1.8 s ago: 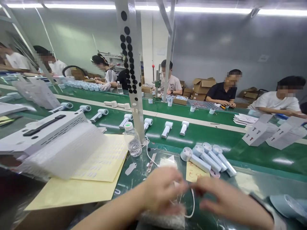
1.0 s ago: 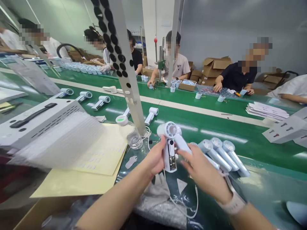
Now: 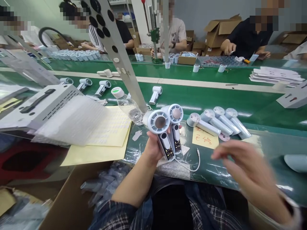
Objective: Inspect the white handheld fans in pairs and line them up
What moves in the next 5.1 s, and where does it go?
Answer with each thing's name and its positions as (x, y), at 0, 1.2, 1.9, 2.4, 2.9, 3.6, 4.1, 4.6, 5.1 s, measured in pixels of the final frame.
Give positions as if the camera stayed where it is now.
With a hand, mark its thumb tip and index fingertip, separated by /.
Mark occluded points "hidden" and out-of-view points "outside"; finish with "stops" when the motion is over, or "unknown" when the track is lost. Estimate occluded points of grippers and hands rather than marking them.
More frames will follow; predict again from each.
pale blue-white handheld fan: (162, 133) (155, 131) (161, 135) (178, 134) (181, 136) (179, 136) (178, 136) (177, 136) (124, 143)
pale blue-white handheld fan: (176, 126) (166, 124) (173, 123) (208, 132) (206, 137) (200, 140) (201, 141) (203, 141) (139, 139)
white charging cable: (191, 170) (178, 166) (190, 172) (189, 162) stops
small white wiping cloth: (149, 149) (149, 149) (149, 149) (149, 149) (149, 149) (149, 149) (149, 149) (149, 149) (160, 151)
left hand: (150, 129)/(168, 133) (142, 126)/(166, 135) (149, 133)/(171, 135) (167, 133)/(181, 137) (187, 153)/(185, 142) (185, 151)/(182, 141) (183, 145)/(180, 138) (182, 144)/(180, 137) (112, 144)/(136, 146)
right hand: (206, 155)/(203, 154) (182, 155)/(178, 163) (189, 149)/(187, 159) (200, 143)/(199, 134) (202, 148)/(196, 142) (197, 151)/(193, 144) (199, 147)/(195, 146) (200, 145)/(196, 146) (158, 146)/(159, 146)

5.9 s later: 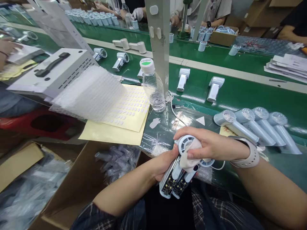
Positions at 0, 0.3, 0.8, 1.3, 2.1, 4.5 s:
pale blue-white handheld fan: (177, 166) (172, 156) (198, 137) outside outside (210, 108)
pale blue-white handheld fan: (191, 172) (186, 160) (219, 133) (300, 163) outside hidden
small white wiping cloth: (190, 155) (177, 129) (184, 109) stops
left hand: (180, 144)/(198, 162) (164, 137)/(178, 162) (195, 144)/(202, 142) (261, 154)/(264, 136) (292, 163)/(268, 142) (235, 127)/(221, 101)
right hand: (184, 154)/(174, 140) (178, 110)/(173, 123) (211, 146)/(204, 131) (303, 168)/(267, 146) outside/(280, 156) outside

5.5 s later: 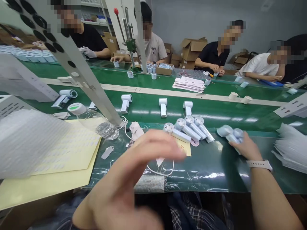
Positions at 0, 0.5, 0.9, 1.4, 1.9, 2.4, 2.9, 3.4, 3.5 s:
pale blue-white handheld fan: (229, 136) (236, 141) stops
pale blue-white handheld fan: (239, 137) (257, 141) (257, 141) (257, 141) hidden hidden hidden hidden hidden
pale blue-white handheld fan: (163, 107) (163, 107) (162, 106) (151, 142) (130, 168) (116, 167) (100, 165) (110, 166) (112, 165)
pale blue-white handheld fan: (188, 107) (167, 102) (151, 99) (166, 140) (154, 136) (154, 137) (147, 138) (151, 137) (150, 139)
white charging cable: (158, 173) (158, 173) (158, 173) (158, 173) (159, 186) (155, 192) (154, 183) (155, 189) (155, 189)
right hand: (231, 140)/(242, 131) (184, 107)/(186, 108) (163, 110)/(166, 109) (165, 161)/(167, 138) (159, 172)/(159, 172) (156, 171)/(157, 181) (156, 166)/(158, 179) (157, 164)/(157, 175) (157, 166)/(157, 175)

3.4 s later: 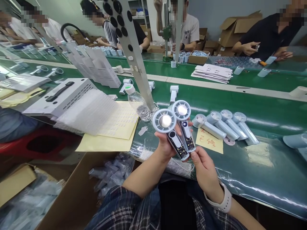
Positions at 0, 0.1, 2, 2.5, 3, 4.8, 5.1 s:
pale blue-white handheld fan: (171, 132) (170, 132) (167, 154) (137, 133) (135, 129) (144, 128) (142, 128)
pale blue-white handheld fan: (185, 123) (183, 124) (173, 128) (128, 117) (138, 123) (157, 115) (155, 117)
white charging cable: (188, 170) (188, 170) hidden (159, 124) stops
left hand: (155, 131)/(180, 136) (155, 130)/(179, 137) (167, 172)/(184, 147) (142, 139)/(159, 134) (140, 130)/(160, 136) (163, 144)/(168, 138) unknown
right hand: (191, 149)/(188, 159) (191, 151)/(188, 159) (186, 138)/(188, 133) (146, 79)/(161, 82) (127, 15)/outside (171, 140)/(169, 139) (171, 140)/(169, 137)

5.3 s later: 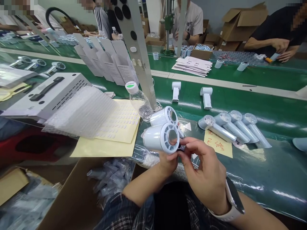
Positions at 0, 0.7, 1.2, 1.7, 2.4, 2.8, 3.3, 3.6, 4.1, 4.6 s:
pale blue-white handheld fan: (160, 141) (146, 142) (109, 149) (132, 139) (138, 138) (140, 137) (167, 143) (167, 143) (168, 147) (159, 140)
pale blue-white handheld fan: (160, 120) (156, 123) (104, 133) (120, 134) (121, 136) (127, 137) (160, 141) (163, 140) (164, 146) (158, 142)
small sticker strip: hidden hidden (164, 132) (170, 148) hidden hidden hidden hidden hidden hidden
right hand: (184, 149)/(184, 149) (188, 129)/(192, 119) (165, 127)/(164, 131) (171, 142)/(169, 143) (173, 141)/(172, 144) (170, 136)/(169, 137) (166, 153)/(161, 155) (166, 153)/(163, 154) (167, 156)/(166, 165) (163, 159)/(161, 165)

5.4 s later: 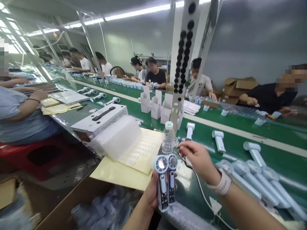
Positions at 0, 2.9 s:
pale blue-white handheld fan: (162, 179) (218, 114)
pale blue-white handheld fan: (172, 176) (244, 123)
right hand: (181, 145)/(178, 150) (246, 125)/(249, 124)

